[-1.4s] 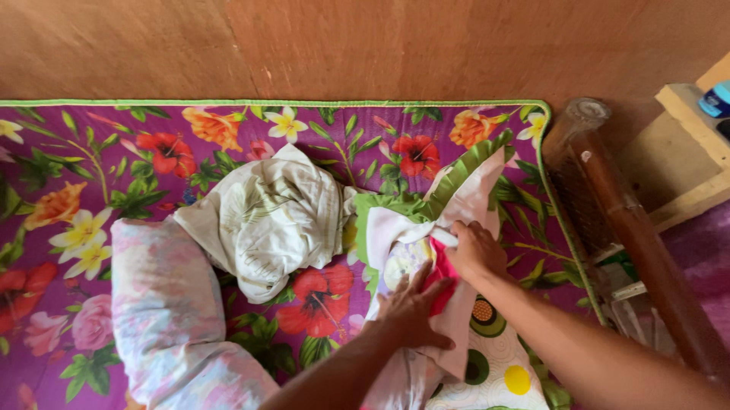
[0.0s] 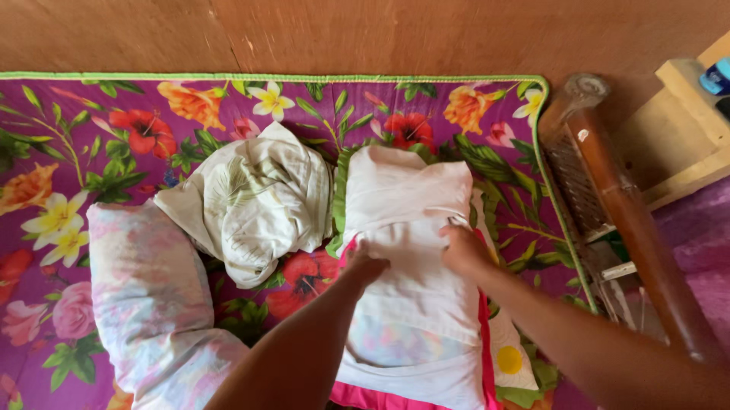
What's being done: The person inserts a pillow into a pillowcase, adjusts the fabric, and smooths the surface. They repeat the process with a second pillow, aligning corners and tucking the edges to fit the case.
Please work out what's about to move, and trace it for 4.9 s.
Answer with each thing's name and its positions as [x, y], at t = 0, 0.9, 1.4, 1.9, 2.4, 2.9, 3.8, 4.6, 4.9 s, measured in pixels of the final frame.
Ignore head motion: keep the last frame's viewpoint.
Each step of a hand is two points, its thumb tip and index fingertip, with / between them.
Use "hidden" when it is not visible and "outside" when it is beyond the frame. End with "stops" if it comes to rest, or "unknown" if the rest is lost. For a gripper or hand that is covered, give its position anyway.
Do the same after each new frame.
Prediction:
white pillow with pink ruffle: [411, 298] [388, 299] [383, 299] [428, 274] [450, 288] [463, 311] [466, 303] [456, 309] [436, 322]
leaf-print pillowcase with green ruffle: [405, 191] [370, 196] [367, 190] [389, 142] [421, 145] [420, 148] [430, 161] [426, 169] [438, 184]
left hand: [388, 264]/[366, 240] [402, 228]/[409, 220] [405, 221]/[407, 216] [407, 164]/[408, 150] [456, 207]/[455, 205] [441, 204]/[449, 180] [471, 261]/[473, 227] [476, 276]/[459, 220] [444, 262]/[439, 236]
right hand: [448, 249]/[442, 233] [401, 274]/[423, 257] [392, 281]/[413, 263] [430, 224]/[428, 204] [451, 239]/[451, 223] [434, 255]/[444, 213] [466, 207]/[478, 204] [472, 224]/[478, 218] [430, 265]/[425, 256]

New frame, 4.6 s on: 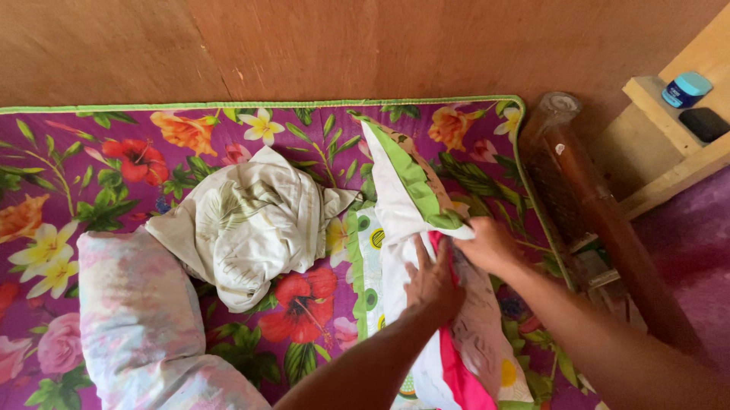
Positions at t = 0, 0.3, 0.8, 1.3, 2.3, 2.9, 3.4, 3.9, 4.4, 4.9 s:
white pillow with pink ruffle: [447, 325] [429, 339] [403, 325] [378, 334] [391, 325] [398, 336] [397, 317] [442, 310] [433, 311] [419, 297]
leaf-print pillowcase with green ruffle: [411, 188] [422, 202] [439, 213] [413, 222] [413, 211] [412, 221] [412, 210] [429, 214] [418, 216] [413, 206]
left hand: [464, 290]/[445, 236] [435, 277]/[428, 252] [407, 267]/[388, 244] [374, 323]/[337, 287] [408, 343]/[358, 308] [387, 327]/[377, 326] [405, 291]/[401, 295] [439, 283]/[426, 278] [421, 281]/[413, 280] [414, 251]/[395, 249]
right hand: [458, 239]/[464, 233] [418, 282]/[413, 273] [453, 305]/[465, 290] [420, 299]/[429, 297] [418, 291]/[421, 282] [430, 301]/[432, 290] [441, 267]/[448, 262] [461, 298]/[468, 292] [479, 293]/[489, 270] [445, 259]/[443, 262]

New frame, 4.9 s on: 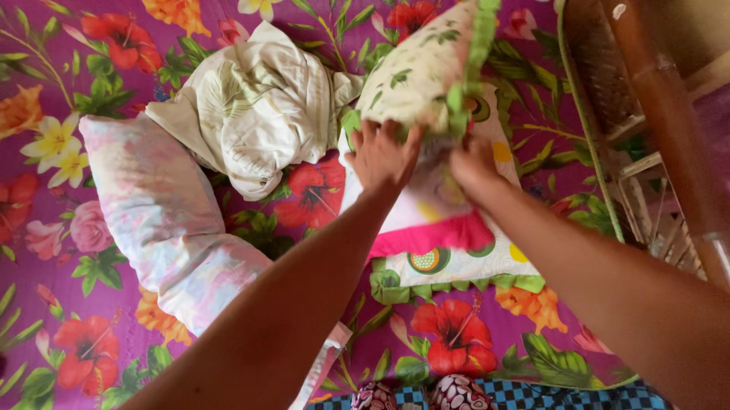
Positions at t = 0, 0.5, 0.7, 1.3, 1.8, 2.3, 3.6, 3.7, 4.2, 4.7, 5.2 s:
white pillow with pink ruffle: [422, 182] [446, 178] [443, 188] [481, 147] [452, 188] [455, 179] [451, 208] [453, 209] [458, 209] [443, 214] [398, 218]
leaf-print pillowcase with green ruffle: [422, 77] [394, 53] [390, 58] [451, 28] [435, 96] [440, 83] [426, 112] [432, 113] [441, 112] [424, 103] [366, 120]
left hand: [420, 128]/[398, 129] [423, 81]/[417, 82] [450, 93]/[454, 90] [439, 93]/[443, 94] [392, 195]/[386, 187] [437, 147]/[435, 134] [400, 178]/[409, 180] [405, 181]/[411, 184] [411, 182]/[412, 187] [485, 176]/[435, 161] [409, 192]/[385, 163]
right hand: [452, 142]/[450, 147] [446, 137]/[457, 100] [427, 154]/[430, 124] [469, 77]/[481, 60] [482, 190]/[483, 157] [459, 212]/[450, 177] [507, 160]/[500, 158] [514, 160]/[509, 157] [527, 175]/[524, 172] [458, 135]/[456, 134] [456, 164]/[453, 157]

